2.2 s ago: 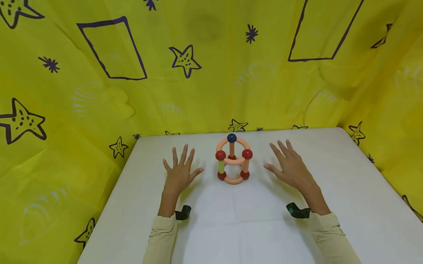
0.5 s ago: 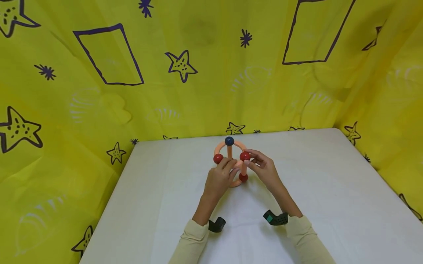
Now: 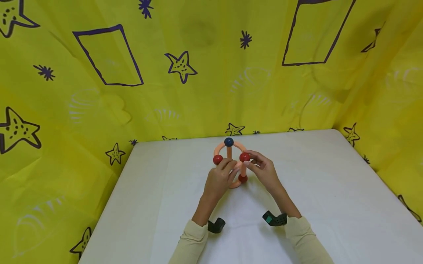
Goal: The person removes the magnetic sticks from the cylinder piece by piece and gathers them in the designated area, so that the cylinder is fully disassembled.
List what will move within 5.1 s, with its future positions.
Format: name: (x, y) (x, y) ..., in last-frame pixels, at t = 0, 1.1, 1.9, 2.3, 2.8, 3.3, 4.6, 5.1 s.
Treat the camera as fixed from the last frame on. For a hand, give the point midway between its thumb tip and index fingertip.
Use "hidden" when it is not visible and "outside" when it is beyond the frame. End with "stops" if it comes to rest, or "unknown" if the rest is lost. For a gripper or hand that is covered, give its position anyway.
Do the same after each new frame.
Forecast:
curved peach magnetic stick: (233, 165) (232, 168) (227, 170) (226, 171) (226, 171) (226, 171) (242, 175) (243, 175)
curved peach magnetic stick: (219, 147) (219, 147) (219, 147) (219, 147) (219, 147) (220, 148) (219, 159) (218, 160)
red magnetic ball: (217, 159) (217, 159) (221, 160) (221, 160) (221, 160) (220, 161) (235, 170) (236, 170)
left hand: (241, 168) (241, 171) (230, 160) (227, 159) (225, 160) (225, 161) (240, 172) (242, 172)
right hand: (248, 157) (247, 157) (253, 155) (250, 169) (243, 177) (243, 177) (245, 170) (245, 169)

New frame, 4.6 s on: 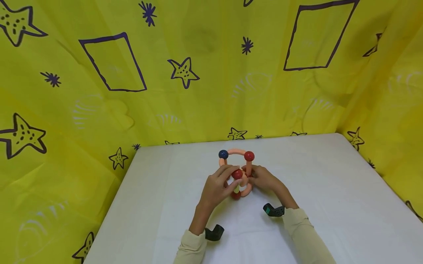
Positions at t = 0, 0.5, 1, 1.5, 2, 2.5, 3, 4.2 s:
curved peach magnetic stick: (245, 179) (245, 179) (246, 180) (246, 182) (249, 185) (252, 188) (252, 188) (263, 186)
right hand: (248, 175) (248, 173) (256, 179) (247, 178) (247, 179) (247, 180) (247, 180) (259, 178)

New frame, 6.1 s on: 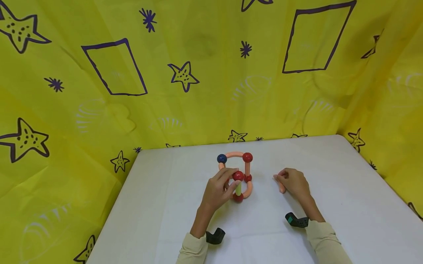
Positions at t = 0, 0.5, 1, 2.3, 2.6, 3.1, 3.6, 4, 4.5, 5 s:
curved peach magnetic stick: (221, 166) (221, 166) (221, 166) (224, 174) (224, 176) (228, 179) stops
left hand: (243, 177) (242, 177) (236, 175) (234, 179) (236, 180) (240, 182) stops
right hand: (281, 177) (281, 176) (268, 173) (240, 185) (237, 186) (242, 194) (249, 179) (247, 175) stops

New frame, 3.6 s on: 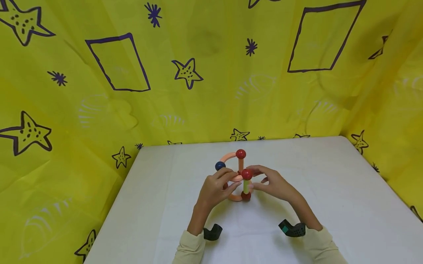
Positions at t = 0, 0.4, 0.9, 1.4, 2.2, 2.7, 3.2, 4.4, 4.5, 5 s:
curved peach magnetic stick: (231, 177) (231, 178) (232, 178) (231, 179) (229, 182) (227, 183) hidden (223, 178) stops
left hand: (243, 181) (242, 181) (243, 181) (241, 183) (239, 186) (238, 187) (238, 185) (251, 185) stops

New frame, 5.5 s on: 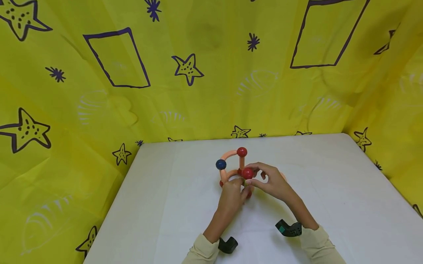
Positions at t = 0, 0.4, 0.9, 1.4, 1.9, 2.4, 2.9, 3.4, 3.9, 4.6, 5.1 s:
red magnetic ball: (247, 173) (248, 174) (248, 173) (249, 170) (255, 164) (259, 152) (252, 146) (248, 143) stops
right hand: (250, 176) (250, 176) (250, 175) (251, 173) (258, 164) (261, 153) (256, 147) (252, 143) (250, 142) (251, 143) (255, 141)

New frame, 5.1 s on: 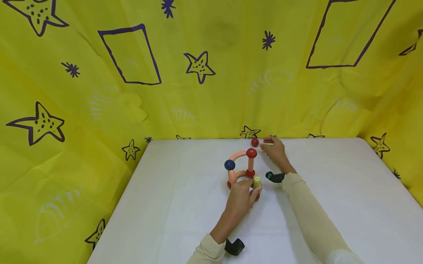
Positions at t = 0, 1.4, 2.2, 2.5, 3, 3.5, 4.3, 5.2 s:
light green magnetic stick: (256, 183) (257, 184) (258, 186) (262, 185) (266, 185) stops
left hand: (262, 187) (262, 188) (262, 197) stops
right hand: (265, 142) (260, 182) (262, 182) (268, 180) (270, 186) (264, 192) stops

